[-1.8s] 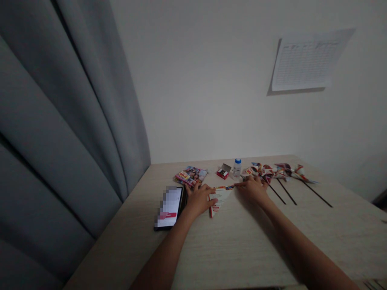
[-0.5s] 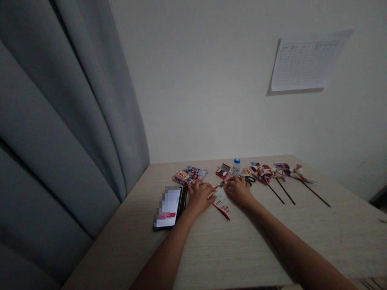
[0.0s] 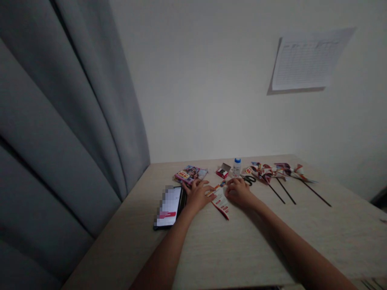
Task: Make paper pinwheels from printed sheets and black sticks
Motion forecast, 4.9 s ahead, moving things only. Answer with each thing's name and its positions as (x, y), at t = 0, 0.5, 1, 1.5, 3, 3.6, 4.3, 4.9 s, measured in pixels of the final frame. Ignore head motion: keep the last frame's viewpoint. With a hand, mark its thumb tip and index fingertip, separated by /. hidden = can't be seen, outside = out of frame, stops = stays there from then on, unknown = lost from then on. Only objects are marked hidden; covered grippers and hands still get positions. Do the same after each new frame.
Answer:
square printed paper sheet: (220, 199) (219, 199) (216, 192) (216, 191) (217, 195) stops
right hand: (227, 194)/(226, 194) (228, 205)/(227, 203) (223, 196)/(222, 196) (225, 202)/(222, 197) (222, 191)/(221, 190) (224, 197)/(221, 192) (225, 211)/(220, 192) (225, 218)/(220, 191)

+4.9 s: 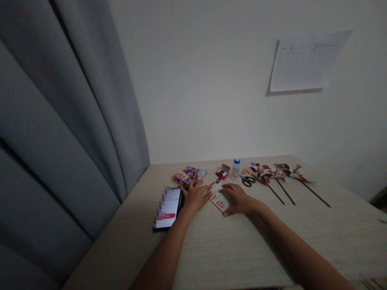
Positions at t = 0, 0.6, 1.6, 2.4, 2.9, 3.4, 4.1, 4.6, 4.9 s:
right hand: (225, 219)/(220, 192) (226, 208)/(225, 205) (226, 201)/(222, 198) (227, 194)/(222, 192) (228, 191)/(224, 187) (230, 186)/(225, 182) (231, 186)/(227, 183) (245, 180)/(244, 178) (245, 182)/(244, 178)

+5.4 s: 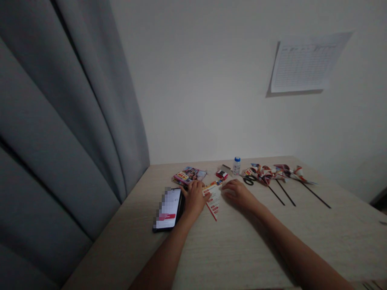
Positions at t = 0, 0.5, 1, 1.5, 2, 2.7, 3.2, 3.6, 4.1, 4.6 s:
square printed paper sheet: (212, 198) (214, 199) (216, 199) (218, 196) stops
left hand: (208, 193)/(205, 187) (210, 188)/(212, 188) (215, 193)/(219, 191) (215, 200)/(216, 188) (214, 202)/(215, 193) (217, 205)/(218, 193) (217, 204)/(216, 192) (214, 199)/(212, 190) (211, 198)/(207, 190) (211, 197)/(205, 192)
right hand: (227, 194)/(222, 191) (220, 200)/(218, 196) (219, 196)/(221, 194) (231, 191)/(230, 192) (237, 194)/(236, 192) (230, 199)/(226, 191) (236, 185)/(236, 184) (253, 181)/(250, 178) (250, 185)/(252, 185) (251, 189)/(254, 187)

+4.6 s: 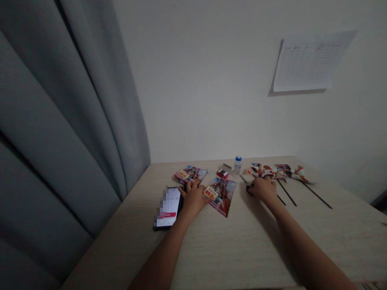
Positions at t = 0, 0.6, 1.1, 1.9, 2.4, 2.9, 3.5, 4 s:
square printed paper sheet: (221, 195) (219, 194) (219, 192) (218, 191) (217, 189) (217, 181) stops
black-handled scissors: (249, 185) (249, 189) (240, 181) (235, 183) (235, 182) (238, 177) stops
left hand: (211, 196)/(206, 190) (209, 196)/(205, 188) (208, 195)/(204, 186) (208, 194)/(205, 184) (202, 188)/(197, 182) (211, 191)/(208, 191) (218, 196)/(218, 196) (217, 195)/(215, 196)
right hand: (251, 189)/(254, 187) (253, 193)/(248, 190) (240, 184)/(237, 177) (234, 186)/(233, 180) (235, 185)/(233, 178) (237, 181)/(236, 174) stops

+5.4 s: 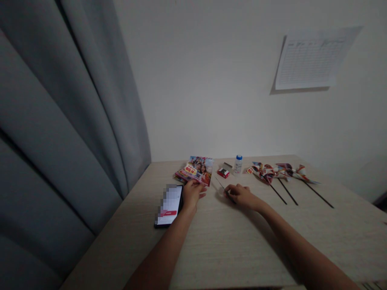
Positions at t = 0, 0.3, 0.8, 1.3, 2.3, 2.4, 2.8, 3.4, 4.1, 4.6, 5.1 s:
right hand: (226, 195)/(225, 196) (225, 199)/(224, 201) (225, 204)/(222, 203) (226, 204)/(222, 203) (228, 204)/(221, 203) (227, 204)/(222, 202) (226, 202)/(221, 203) (226, 204)/(221, 203) (220, 201)/(219, 203) stops

